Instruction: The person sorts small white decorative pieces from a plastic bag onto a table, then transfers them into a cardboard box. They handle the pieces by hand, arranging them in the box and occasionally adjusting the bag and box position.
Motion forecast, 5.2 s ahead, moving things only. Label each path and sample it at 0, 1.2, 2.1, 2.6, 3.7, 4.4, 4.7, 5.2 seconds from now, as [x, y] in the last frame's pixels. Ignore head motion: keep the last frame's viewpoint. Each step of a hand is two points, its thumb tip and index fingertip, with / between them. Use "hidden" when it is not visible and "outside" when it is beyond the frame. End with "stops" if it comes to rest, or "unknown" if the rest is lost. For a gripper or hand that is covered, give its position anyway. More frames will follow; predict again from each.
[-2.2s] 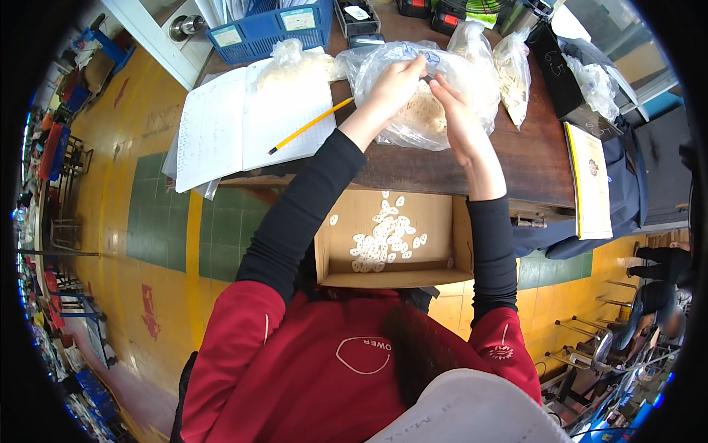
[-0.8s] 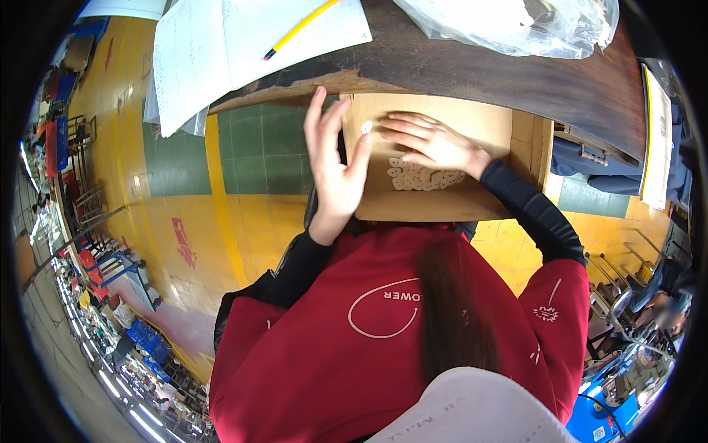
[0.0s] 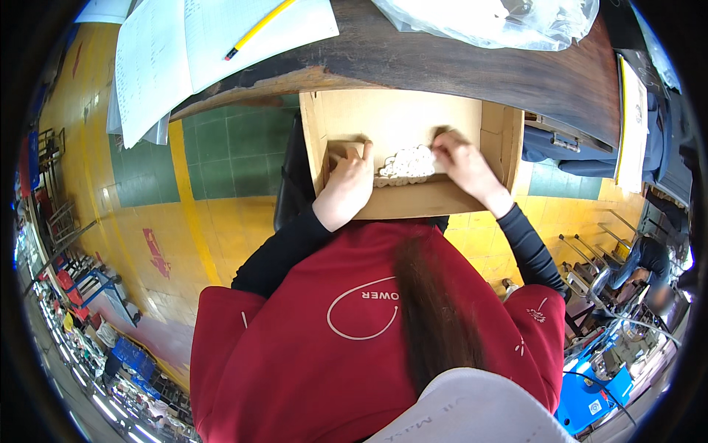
handful of small white pieces: [407, 164] [411, 166] [386, 182] [391, 173] [507, 126] outside hidden hidden
left hand: [368, 175]/[368, 146] [380, 180]/[390, 151] [366, 173]/[368, 171] [372, 154]/[373, 151] [374, 142]/[372, 137] [374, 144]/[371, 144] [375, 148]/[370, 145] [382, 191]/[380, 154]
right hand: [437, 152]/[437, 144] [442, 159]/[448, 159] [393, 194]/[373, 173] [394, 187]/[399, 180] [508, 56]/[518, 93] outside outside [442, 181]/[456, 174]

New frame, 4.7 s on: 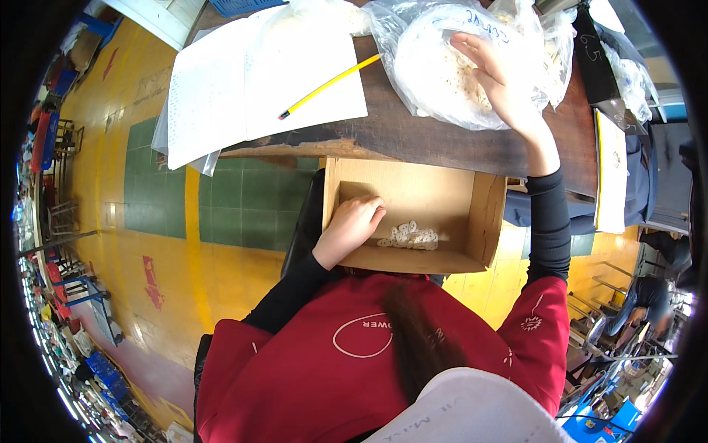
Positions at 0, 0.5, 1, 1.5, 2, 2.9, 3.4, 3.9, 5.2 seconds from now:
handful of small white pieces: [410, 237] [414, 237] [406, 234] [401, 233] [400, 234] [468, 181] [471, 194] [481, 78] hidden
left hand: [383, 212]/[379, 209] [386, 251]/[386, 218] [392, 246]/[399, 222] [386, 242]/[394, 214] [394, 241]/[395, 228] [396, 216]/[402, 209] [403, 223]/[409, 218] [404, 230]/[409, 223] [485, 90]/[480, 109]
right hand: [475, 61]/[454, 38] [439, 243]/[451, 238] [411, 248]/[415, 223] [415, 247]/[410, 222] [402, 232]/[396, 228] [461, 153]/[459, 168] [465, 160]/[465, 174] [520, 52]/[489, 44] [457, 243]/[447, 225]

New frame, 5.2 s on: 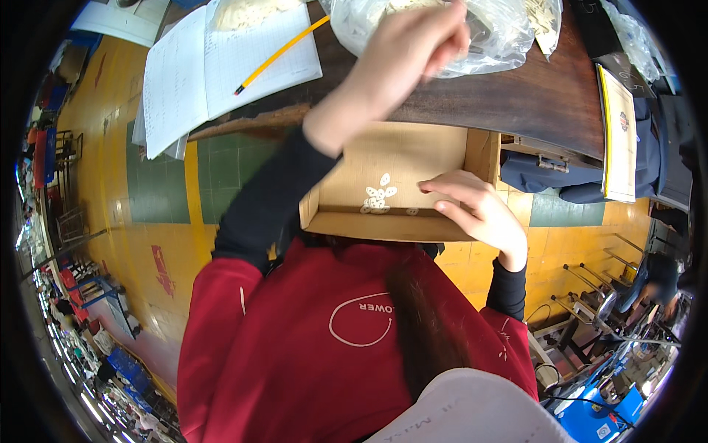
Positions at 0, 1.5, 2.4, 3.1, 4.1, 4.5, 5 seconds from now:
small bunch of white pieces: [377, 197] [391, 207] [427, 17] hidden hidden hidden hidden
few small white pieces: hidden hidden [372, 208] [380, 208] [374, 206] [411, 162] hidden
left hand: [446, 31]/[443, 53] [381, 215]/[381, 207] [403, 27]/[404, 5] [374, 212]/[372, 204] [371, 211]/[375, 205] [398, 176]/[402, 163] [384, 85]/[393, 66]
right hand: [439, 208]/[427, 188] [388, 218]/[388, 207] [458, 38]/[462, 16] [389, 215]/[385, 204] [376, 213]/[379, 208] [418, 171]/[418, 160] [478, 41]/[481, 22]

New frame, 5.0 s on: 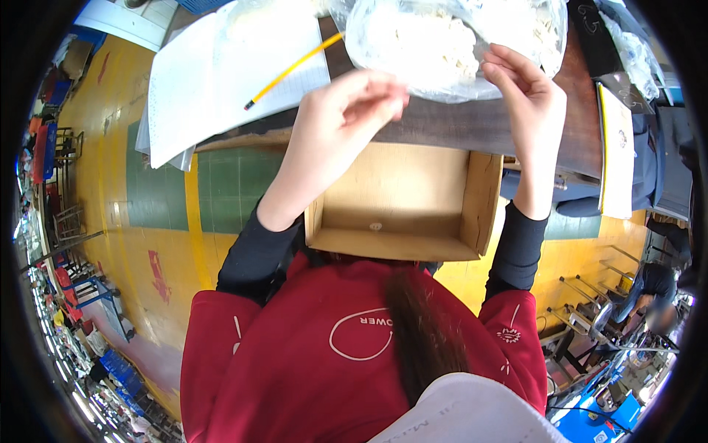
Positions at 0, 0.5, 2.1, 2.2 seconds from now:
large clear plastic bag of white pieces: [426, 48] [426, 48] [451, 44] [449, 44]
single small white piece: [376, 226] [397, 209] hidden hidden
left hand: [396, 109]/[405, 89] [383, 219]/[397, 210] [458, 180]/[457, 168] [468, 145]/[469, 130]
right hand: [486, 66]/[490, 46] [451, 199]/[446, 185] [504, 69]/[548, 7] [502, 69]/[546, 7]

